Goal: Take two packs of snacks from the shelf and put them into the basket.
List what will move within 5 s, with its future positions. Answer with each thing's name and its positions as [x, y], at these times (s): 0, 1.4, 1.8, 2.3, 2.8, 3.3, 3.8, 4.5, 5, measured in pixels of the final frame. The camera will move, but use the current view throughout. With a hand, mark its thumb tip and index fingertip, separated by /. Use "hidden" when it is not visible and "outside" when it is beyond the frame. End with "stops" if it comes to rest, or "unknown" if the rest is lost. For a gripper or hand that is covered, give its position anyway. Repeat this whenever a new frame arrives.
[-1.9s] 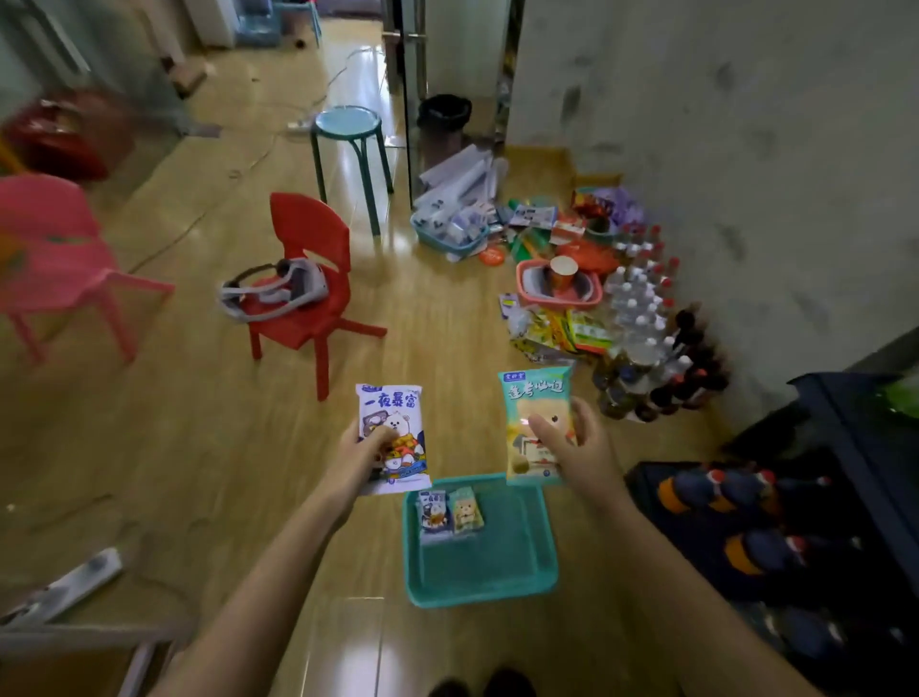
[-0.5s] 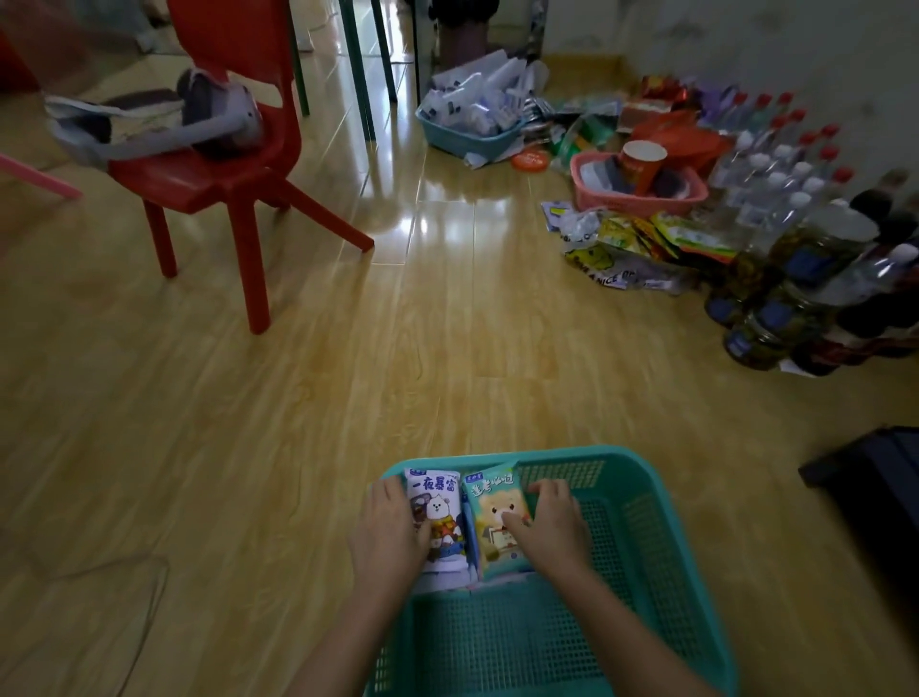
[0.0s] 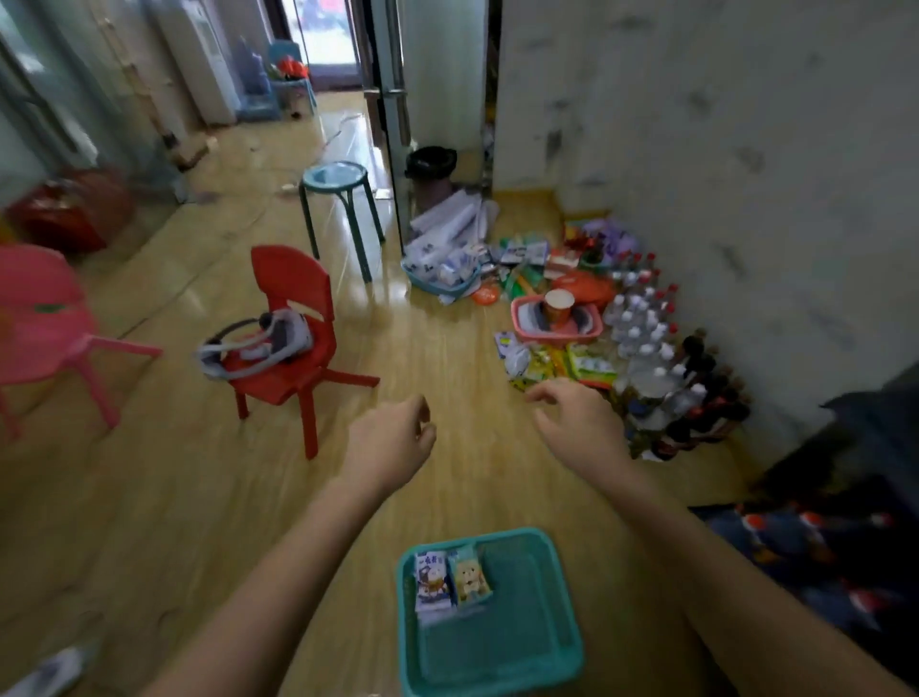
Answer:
white and purple snack pack: hidden hidden hidden hidden hidden hidden hidden [428, 549] [435, 579]
white and purple snack pack: hidden hidden hidden hidden hidden hidden outside [504, 539] [470, 577]

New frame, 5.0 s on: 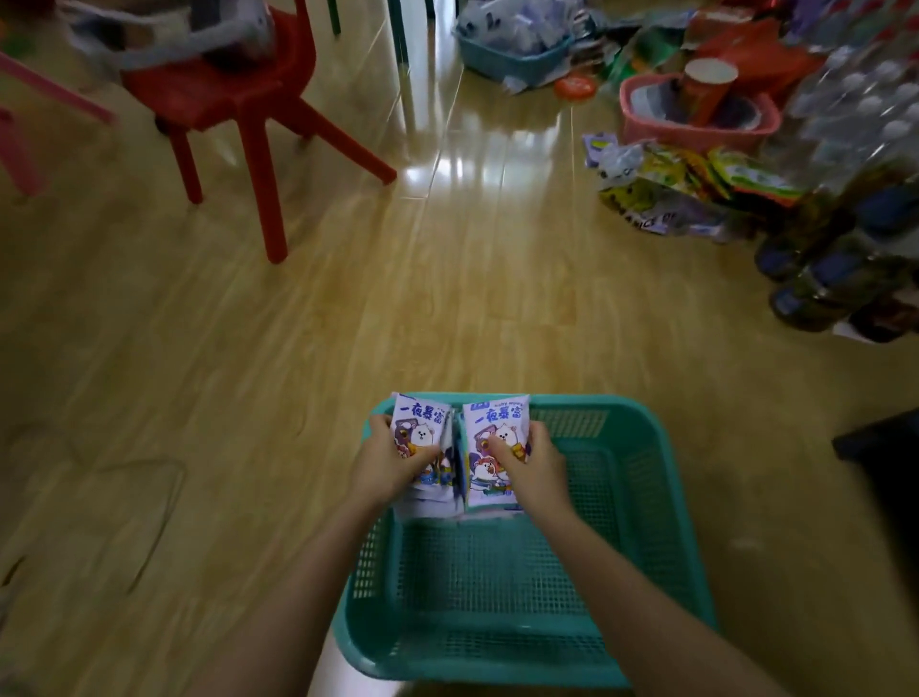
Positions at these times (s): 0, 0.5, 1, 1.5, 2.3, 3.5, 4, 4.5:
left hand: [442, 448]/[402, 427] [425, 405]/[398, 388] unknown
right hand: [483, 435]/[505, 445] [527, 406]/[543, 390] unknown

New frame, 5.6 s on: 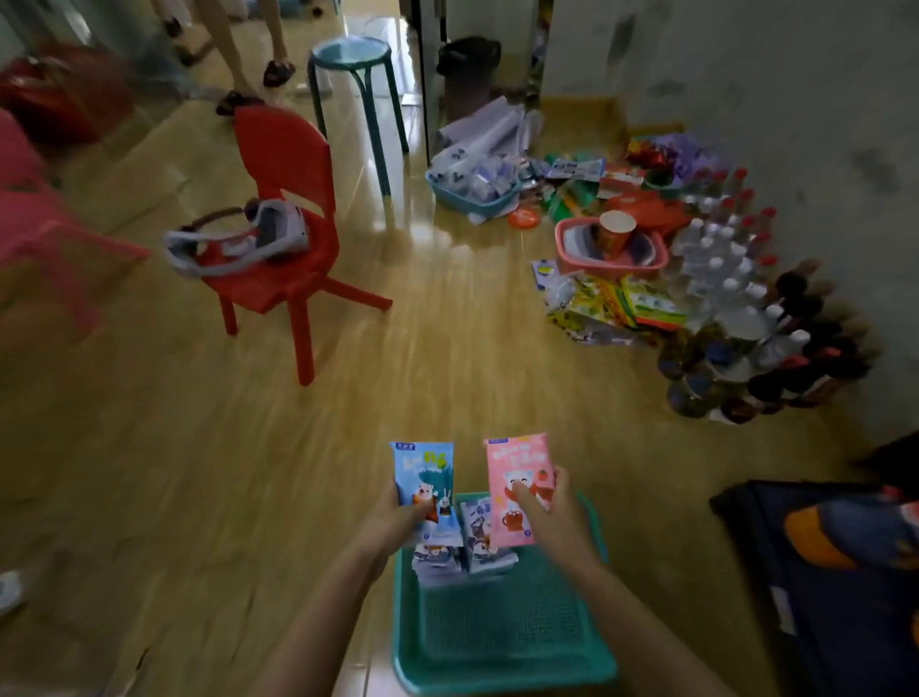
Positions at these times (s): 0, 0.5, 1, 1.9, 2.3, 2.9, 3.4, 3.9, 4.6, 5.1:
blue bear snack pack: [427, 492] [441, 527] stops
pink bear snack pack: [521, 489] [486, 528] stops
left hand: [429, 502]/[423, 485] [442, 529]/[430, 530] [438, 494]/[435, 493] unknown
right hand: [512, 481]/[526, 471] [482, 523]/[502, 517] [571, 495]/[572, 480] unknown

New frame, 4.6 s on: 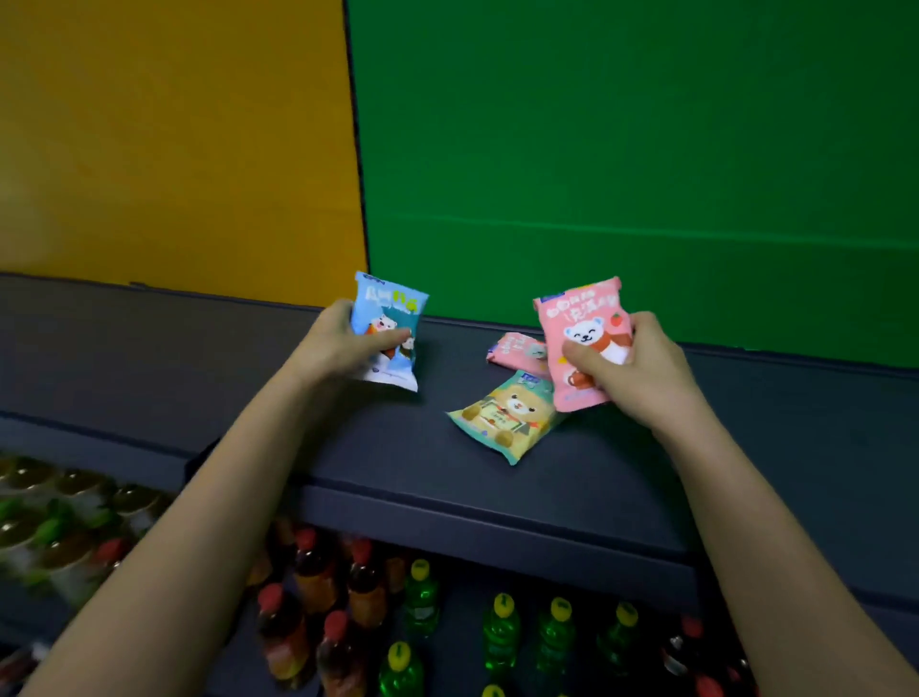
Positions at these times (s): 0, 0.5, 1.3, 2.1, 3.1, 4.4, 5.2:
blue bear snack pack: [386, 331] outside hidden outside outside stops
pink bear snack pack: [586, 343] outside outside outside outside stops
left hand: [409, 332]/[381, 329] outside unknown
right hand: [563, 341]/[599, 332] outside outside outside outside outside [488, 400]/[549, 424]

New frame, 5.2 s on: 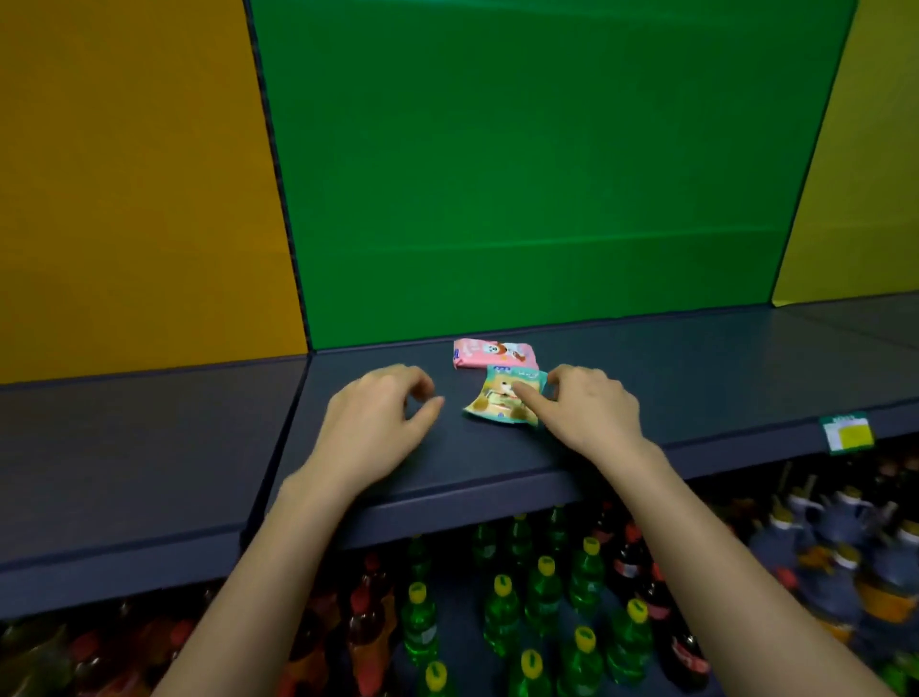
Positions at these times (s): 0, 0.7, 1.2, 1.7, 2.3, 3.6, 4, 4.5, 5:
pink bear snack pack: [494, 354] [500, 356] [438, 377] hidden hidden hidden outside outside outside
green bear snack pack: [508, 395] [596, 380] [536, 359] [48, 673] hidden hidden outside outside outside
left hand: [441, 390]/[435, 387] [503, 350]/[480, 342] [464, 380]/[439, 374] unknown
right hand: [513, 380]/[549, 389] [558, 391]/[593, 372] [509, 353]/[529, 338] outside/[18, 612] unknown

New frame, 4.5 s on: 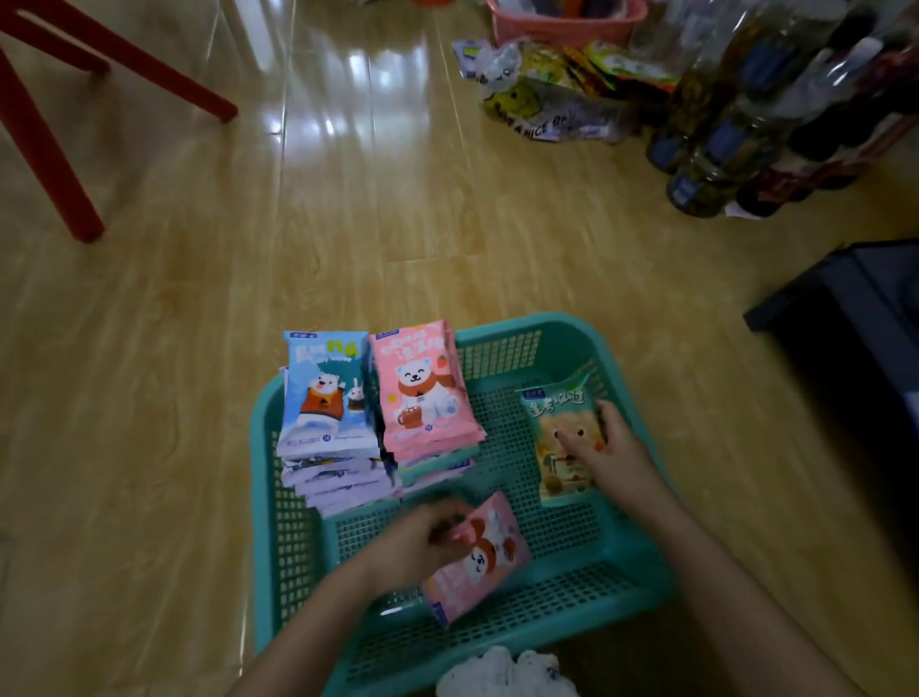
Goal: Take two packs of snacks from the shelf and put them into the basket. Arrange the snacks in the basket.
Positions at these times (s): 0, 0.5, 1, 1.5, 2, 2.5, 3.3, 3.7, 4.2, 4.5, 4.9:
blue bear snack pack: hidden hidden hidden hidden hidden [329, 403] [329, 403] [329, 403] [329, 403] [336, 402] [350, 384]
blue bear snack pack: [327, 394] [327, 394] [327, 394] [339, 383] [340, 369] [223, 442] [408, 564] [487, 540] stops
pink bear snack pack: [424, 389] [424, 389] [424, 389] [420, 383] [429, 372] [388, 585] [376, 616] [367, 640] stops
pink bear snack pack: [475, 556] [441, 564] [398, 573] [380, 584] [380, 584] [380, 584] hidden hidden hidden hidden hidden
green bear snack pack: [566, 438] [531, 432] [514, 421] [505, 463] stops
left hand: [471, 534]/[476, 505] [427, 665]/[433, 560] [390, 663]/[389, 582] [365, 372]/[286, 355] [361, 382]/[320, 385] [228, 439]/[221, 432] [396, 577]/[406, 533] [495, 540]/[482, 523] [436, 496]/[416, 528] [356, 409]/[292, 392] [363, 393]/[321, 406]
right hand: [558, 425]/[571, 399] [530, 421]/[554, 400] [524, 405]/[543, 384] [389, 396]/[452, 354] [414, 378]/[451, 360] [394, 572]/[377, 524] [491, 506]/[474, 491] [574, 459]/[561, 455] [452, 381]/[471, 377] [394, 398]/[459, 364] [404, 380]/[448, 373]

